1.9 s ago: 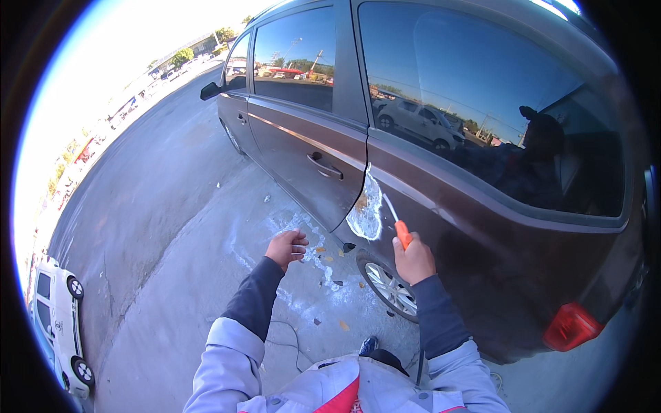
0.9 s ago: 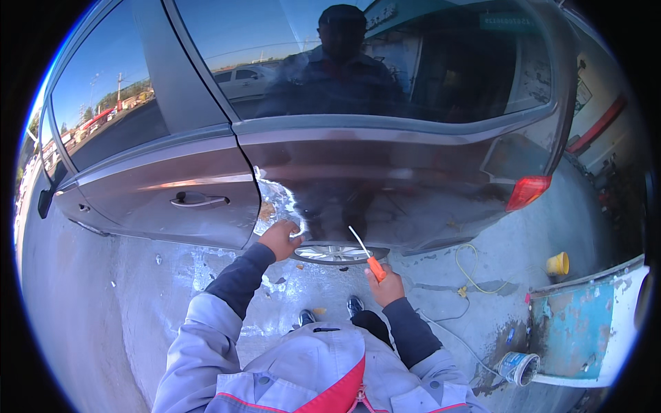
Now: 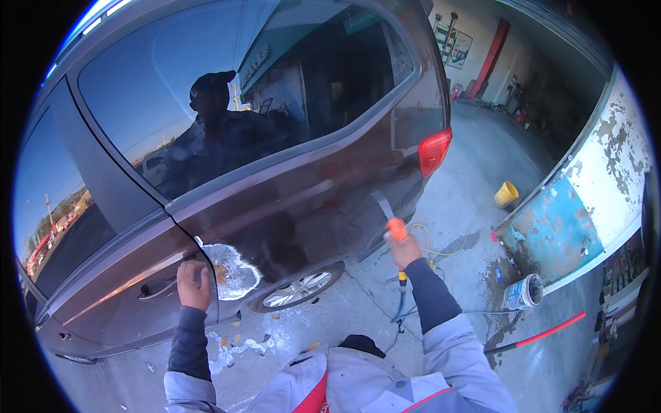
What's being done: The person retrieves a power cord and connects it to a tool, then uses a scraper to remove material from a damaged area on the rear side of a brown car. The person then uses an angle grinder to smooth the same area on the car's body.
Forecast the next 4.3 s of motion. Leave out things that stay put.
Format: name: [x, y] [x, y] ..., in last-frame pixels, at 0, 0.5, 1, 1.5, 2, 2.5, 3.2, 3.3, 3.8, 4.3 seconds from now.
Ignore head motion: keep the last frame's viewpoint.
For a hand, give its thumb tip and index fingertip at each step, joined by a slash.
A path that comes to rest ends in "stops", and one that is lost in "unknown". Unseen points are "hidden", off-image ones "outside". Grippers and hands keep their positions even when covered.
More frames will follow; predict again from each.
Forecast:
orange air blow gun: [397, 229] [403, 181] [400, 298] [475, 307] stops
brown rear car door: [114, 263] [114, 263] [114, 263] [114, 263] [114, 263] [119, 275] [114, 396] [112, 408] [113, 411] [99, 408]
left hand: [203, 271]/[201, 267] [196, 257]/[193, 251] [252, 326]/[250, 325] [252, 351]/[251, 350] [215, 335]/[199, 330] [179, 292]/[164, 284] outside outside outside outside
right hand: [391, 232]/[395, 234] [409, 188]/[410, 196] [425, 295]/[426, 294] [393, 354]/[399, 359] [425, 338]/[424, 343] [408, 361]/[410, 364] [344, 312]/[347, 316] [344, 308]/[347, 312] [351, 324]/[357, 327] [293, 338]/[298, 337]

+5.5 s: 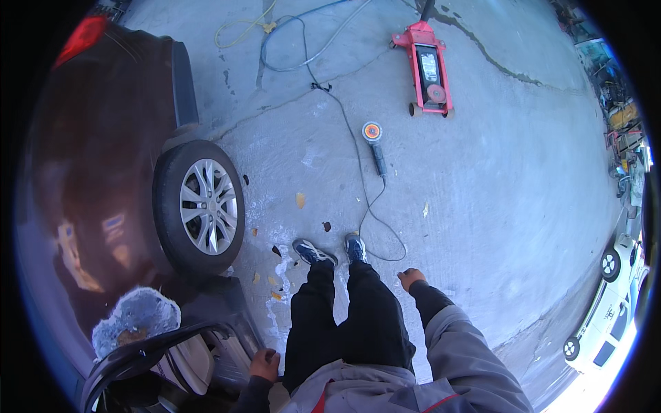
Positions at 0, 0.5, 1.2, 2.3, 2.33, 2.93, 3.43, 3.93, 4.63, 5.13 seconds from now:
corded angle grinder: [376, 148] [376, 148] [337, 221] [231, 374] [229, 375] [209, 368] [203, 348] [195, 356] [216, 388] [269, 375]
left hand: [280, 356]/[274, 353] [299, 280]/[292, 269] [324, 302]/[317, 294] [291, 356]/[267, 336] [292, 358]/[271, 337] [274, 362]/[257, 344] [273, 343]/[261, 324] [266, 348]/[253, 330] [254, 375]/[254, 362] [222, 374]/[224, 369]
right hand: [397, 273]/[402, 277] [378, 179]/[391, 173] [355, 251]/[368, 253] [254, 321]/[258, 318] [252, 324]/[255, 320] [222, 324]/[225, 321] [221, 303]/[225, 298] [222, 319]/[229, 309] [249, 335]/[253, 333] [295, 326]/[298, 326]

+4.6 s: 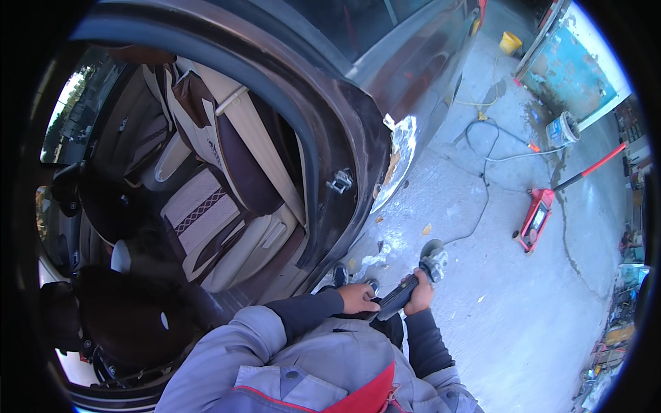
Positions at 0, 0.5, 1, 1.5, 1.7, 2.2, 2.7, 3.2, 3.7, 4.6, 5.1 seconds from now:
corded angle grinder: [415, 282] [444, 299] [418, 295] [385, 285] [376, 273] [370, 245] [370, 236] [373, 241] [375, 243] [373, 240] [374, 237]
left hand: [377, 309]/[371, 300] [339, 287]/[335, 285] [347, 282]/[343, 275] [339, 270]/[338, 271] [343, 261]/[342, 268] [358, 239]/[357, 252] [358, 237]/[362, 245] [365, 239]/[361, 249] [366, 242]/[361, 243] [363, 240]/[360, 240] [363, 237]/[361, 237]
right hand: [418, 270]/[413, 273] [448, 287]/[444, 290] [422, 286]/[421, 288] [384, 274]/[385, 276] [372, 263]/[374, 269] [354, 243]/[371, 256] [354, 239]/[372, 250] [354, 242]/[372, 248] [357, 239]/[372, 242] stops

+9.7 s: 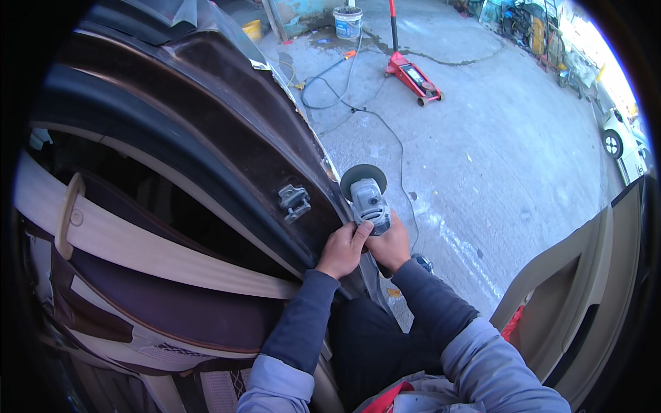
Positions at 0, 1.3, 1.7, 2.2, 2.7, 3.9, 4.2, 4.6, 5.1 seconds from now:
corded angle grinder: [370, 210] [370, 207] [369, 203] [367, 202] [368, 202] [363, 195] [362, 195] [370, 202] [365, 199]
left hand: [368, 223]/[367, 230] [368, 222]/[367, 227] [365, 220]/[367, 224] [363, 219]/[367, 220] [363, 220]/[367, 220] [358, 215]/[364, 215] stops
right hand: [363, 232]/[378, 215] [361, 229]/[376, 212] [361, 227]/[376, 209] [360, 225]/[374, 207] [360, 224]/[376, 206] [357, 220]/[375, 202] [357, 219]/[374, 200] [360, 225]/[378, 208] [359, 224]/[378, 206]

